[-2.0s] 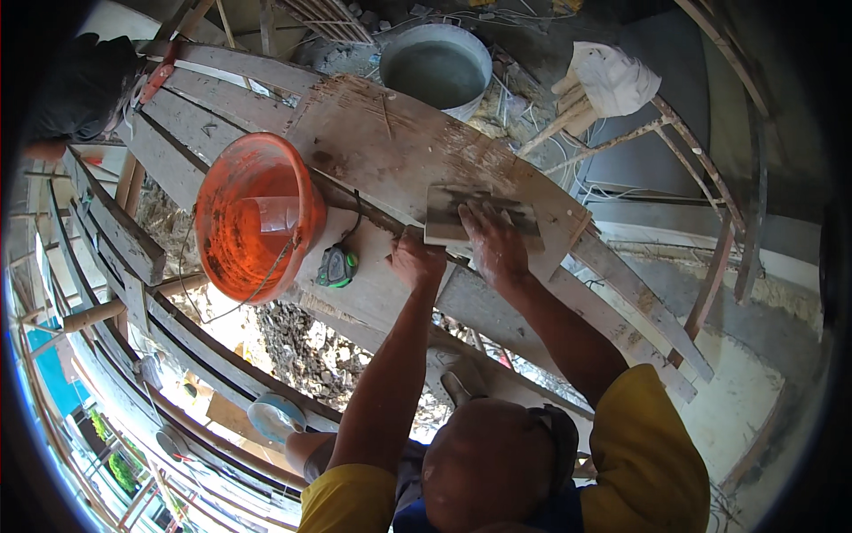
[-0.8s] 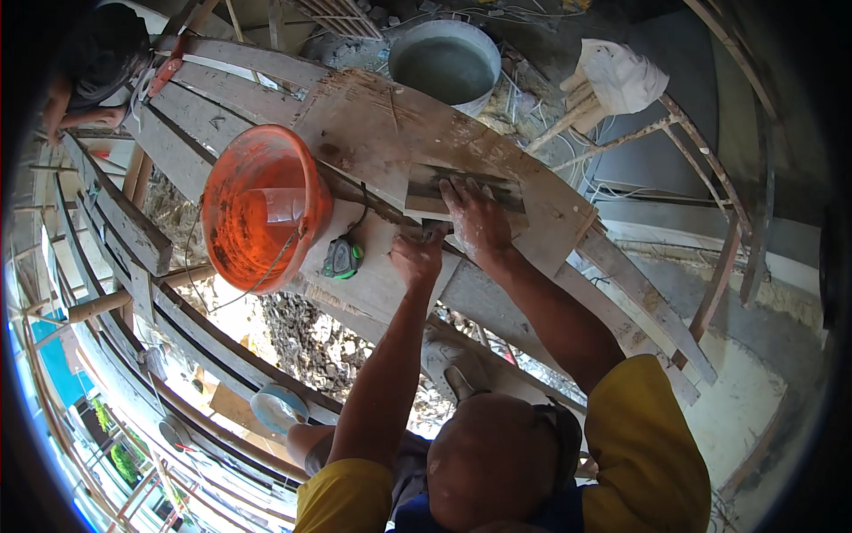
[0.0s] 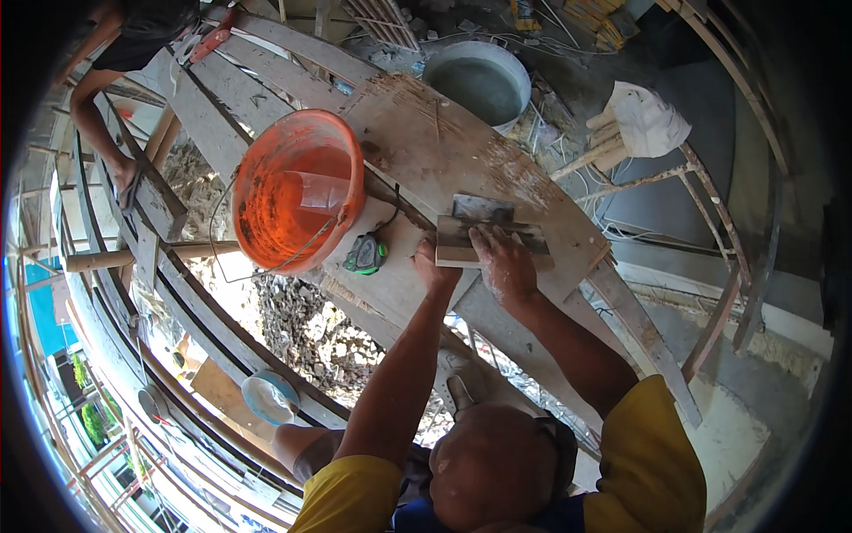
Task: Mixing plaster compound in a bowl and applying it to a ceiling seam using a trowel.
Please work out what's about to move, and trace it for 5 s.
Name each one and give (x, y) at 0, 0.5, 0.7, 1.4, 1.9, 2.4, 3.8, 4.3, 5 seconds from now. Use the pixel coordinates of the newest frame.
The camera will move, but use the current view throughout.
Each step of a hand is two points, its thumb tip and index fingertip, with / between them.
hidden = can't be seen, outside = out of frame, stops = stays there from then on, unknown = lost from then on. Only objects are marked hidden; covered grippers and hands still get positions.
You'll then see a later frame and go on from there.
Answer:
wide steel scraper with wooden grip: (493, 241) (529, 196) (450, 257) (221, 509) (276, 504) (288, 492) (285, 487) (284, 489) (285, 502)
small square steel scraper: (482, 209) (425, 271) (321, 333) (221, 525) (300, 527) (291, 515) (291, 502) (297, 500) (300, 504)
left hand: (451, 242)/(438, 239) (398, 263)/(407, 265) (281, 333)/(307, 323) (215, 531)/(210, 524) (301, 532)/(299, 527) (294, 521)/(289, 514) (297, 506)/(290, 502) stops
right hand: (478, 248)/(469, 224) (555, 218)/(549, 197) (458, 257)/(442, 223) (205, 510)/(200, 502) (287, 506)/(280, 500) (306, 500)/(293, 492) (303, 491)/(289, 486) (302, 490)/(282, 484) (297, 500)/(284, 497)

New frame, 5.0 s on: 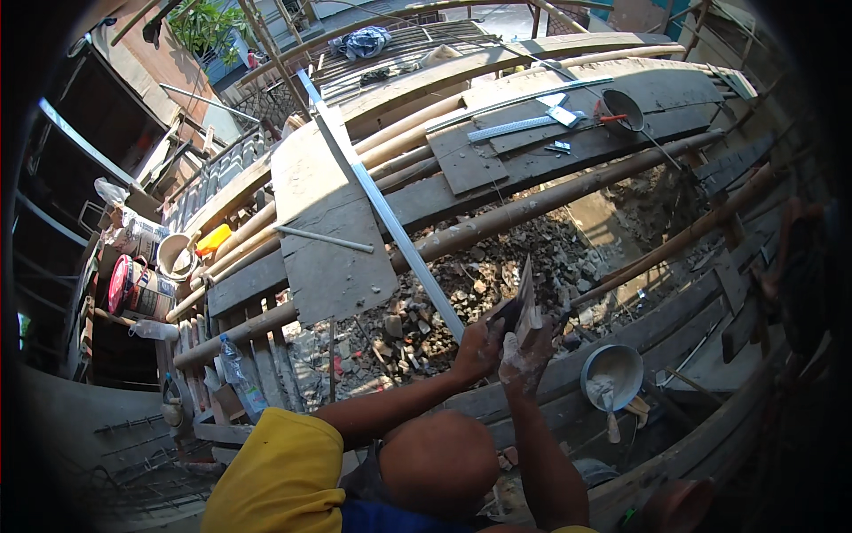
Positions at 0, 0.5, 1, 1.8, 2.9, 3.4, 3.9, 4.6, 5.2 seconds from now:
wide steel scraper with wooden grip: (527, 301) (540, 307) (531, 339) (516, 323) (513, 299) (482, 262) (641, 290) (568, 370) (573, 374)
small square steel scraper: (506, 317) (514, 318) (490, 287) (480, 302) (486, 305) (459, 264) (637, 261) (566, 359) (569, 361)
small wooden-handled trowel: (611, 420) (611, 420) (611, 420) (611, 420) (611, 420) (611, 411) (611, 403) (621, 391) (599, 387)
left hand: (507, 319)/(511, 307) (511, 317)/(512, 309) (467, 265)/(478, 266) (462, 282)/(475, 283) (466, 287)/(486, 288) (435, 249)/(459, 247) (635, 243)/(633, 243) (571, 335)/(576, 361) (571, 339)/(585, 357)
right hand: (523, 333)/(540, 317) (519, 336)/(540, 319) (558, 317)/(554, 306) (523, 334)/(533, 320) (548, 328)/(531, 319) (600, 391)/(606, 380) (597, 410)/(626, 396) (631, 400)/(633, 396) (599, 400)/(602, 403)

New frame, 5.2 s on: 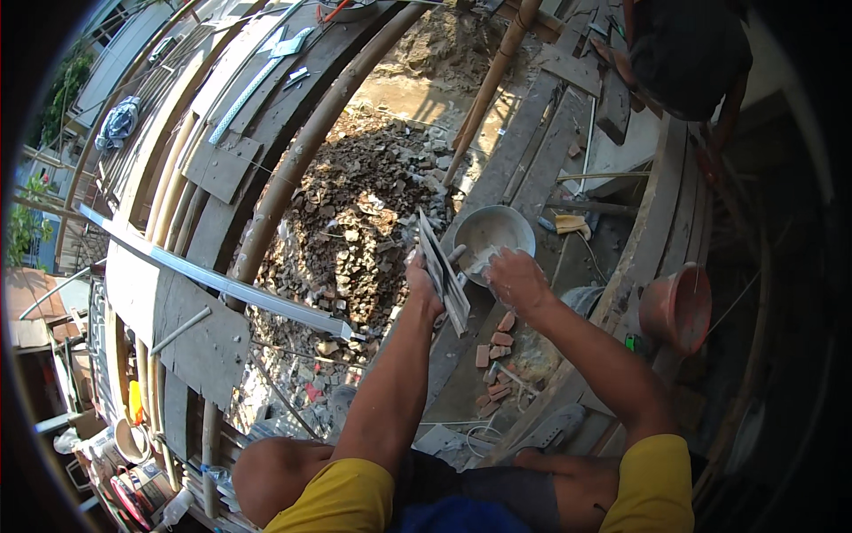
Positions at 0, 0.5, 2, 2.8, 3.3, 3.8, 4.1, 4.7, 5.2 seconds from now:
wide steel scraper with wooden grip: (446, 273) (450, 272) (463, 277) (467, 272) (457, 259) (450, 262) (452, 265) (453, 275) (464, 276)
small square steel scraper: (431, 264) (434, 259) (445, 261) (451, 256) (440, 247) (433, 248) (436, 250) (437, 259) (446, 259)
small wooden-handled trowel: (481, 266) (480, 268) (500, 266) (494, 266) (503, 255) (518, 258) (518, 267) (515, 262) (493, 261)
left hand: (416, 243)/(445, 249) (418, 244)/(438, 251) (427, 246)/(450, 234) (435, 243)/(456, 231) (422, 235)/(446, 225) (416, 236)/(439, 226) (414, 235)/(441, 227) (416, 240)/(449, 237) (429, 239)/(455, 235)
right hand: (491, 279)/(497, 279) (493, 275)/(496, 273) (510, 279)/(507, 276) (502, 286)/(505, 282) (507, 264)/(512, 259) (528, 271)/(527, 256) (534, 272)/(535, 265) (524, 261)/(529, 253) (506, 261)/(502, 257)

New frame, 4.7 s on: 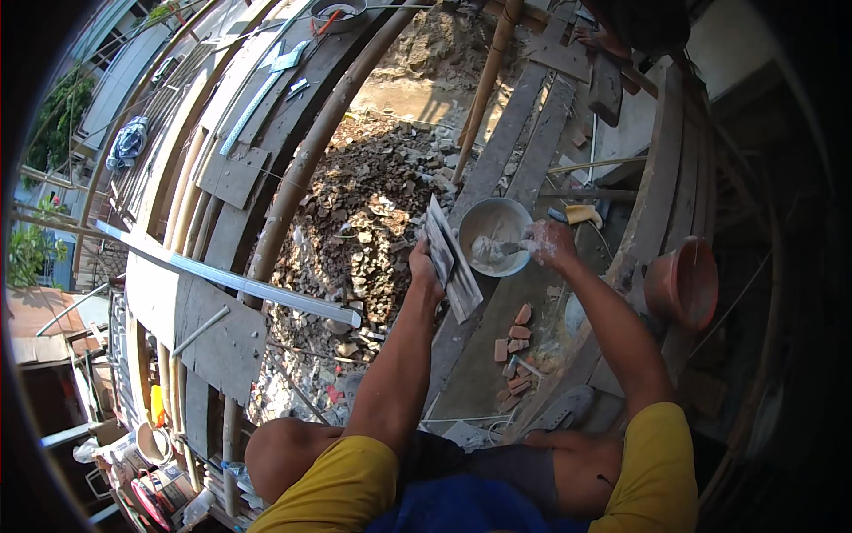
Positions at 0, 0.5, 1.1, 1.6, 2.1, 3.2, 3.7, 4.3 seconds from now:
wide steel scraper with wooden grip: (455, 264) (464, 263) (470, 244) (482, 244) (498, 240) (476, 223) (466, 217) (504, 243)
small square steel scraper: (439, 249) (447, 247) (444, 224) (448, 227) (461, 224) (440, 216) (428, 212) (475, 219)
small wooden-handled trowel: (513, 247) (491, 247) (528, 229) (548, 217) (534, 235) (526, 235) (530, 238) (533, 233)
left hand: (418, 233)/(450, 228) (428, 229)/(453, 225) (416, 216)/(436, 212) (420, 218)/(438, 213) (448, 214)/(471, 208) (419, 209)/(440, 198) (404, 210)/(425, 195) (450, 201)/(479, 198)
right hand: (522, 246)/(527, 238) (504, 247)/(501, 244) (546, 242)/(541, 234) (559, 242)/(556, 227) (551, 255)/(552, 234) (565, 263)/(565, 248) (568, 262)/(567, 247) (560, 230)/(549, 232)

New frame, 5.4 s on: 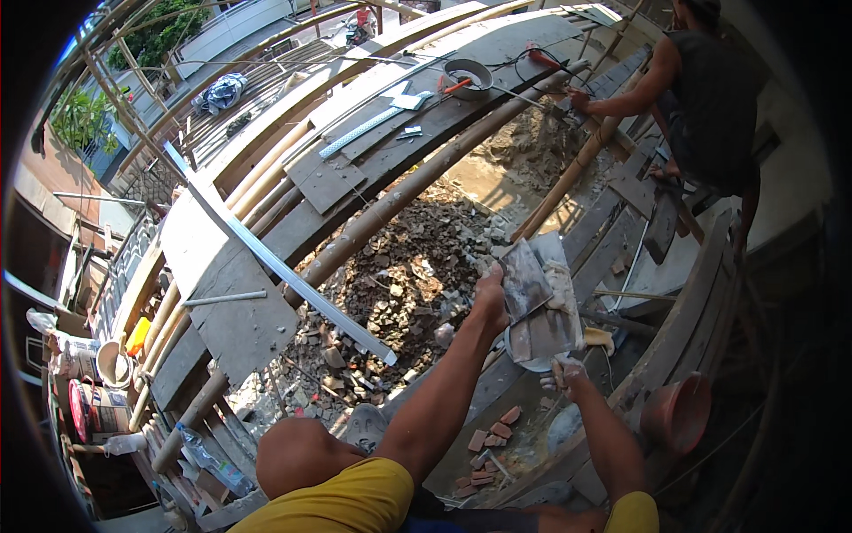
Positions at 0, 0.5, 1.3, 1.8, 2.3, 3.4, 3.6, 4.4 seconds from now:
wide steel scraper with wooden grip: (545, 304) (551, 308) (561, 330) (543, 350) (597, 350) (624, 407) (621, 398) (623, 385)
small square steel scraper: (523, 281) (526, 283) (542, 306) (528, 329) (574, 327) (604, 365) (619, 367) (639, 373)
light blue plaster bowl: (538, 353) (549, 356) (667, 345) (679, 356) (686, 357) stops
small wooden-handled trowel: (560, 362) (571, 366) (656, 358) (661, 357) (678, 360) stops
left hand: (497, 261)/(521, 261) (503, 266)/(527, 264) (537, 289)/(556, 290) (525, 312)/(541, 311) (568, 312)/(577, 307) (611, 333)/(605, 341) (623, 337)/(624, 342) (639, 382)/(643, 358)
right hand: (557, 356)/(550, 363) (566, 362)/(562, 361) (648, 358)/(641, 351) (643, 366)/(635, 363) (569, 406)/(563, 380) (617, 420)/(628, 399) (611, 416)/(623, 396) (644, 407)/(636, 391)

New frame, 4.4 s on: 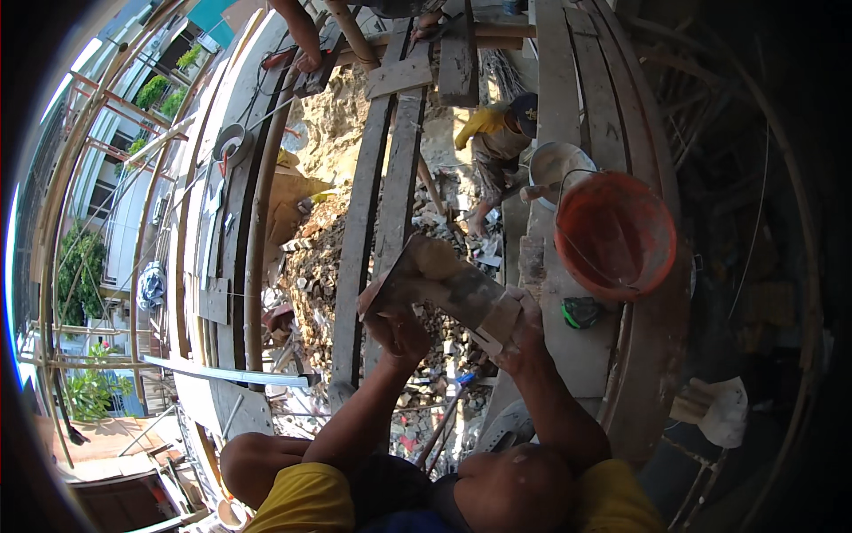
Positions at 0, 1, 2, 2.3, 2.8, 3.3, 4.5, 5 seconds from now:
wide steel scraper with wooden grip: (450, 288) (507, 244) (412, 231) (417, 188) (413, 183) (362, 171) (279, 151) (307, 170)
small square steel scraper: (377, 296) (407, 287) (367, 258) (375, 238) (364, 183) (322, 152) (244, 152) (276, 163)
left hand: (387, 304)/(376, 276) (393, 281)/(414, 272) (361, 243)/(380, 223) (361, 210)/(374, 207) (365, 170)/(388, 162) (303, 140)/(327, 140) (224, 161)/(240, 141) (251, 173)/(268, 158)
right hand: (512, 286)/(482, 278) (531, 278)/(542, 257) (492, 320)/(499, 300) (500, 313)/(499, 295) (492, 318)/(493, 309) (501, 325)/(510, 316) (408, 278)/(412, 248) (403, 250)/(413, 214)

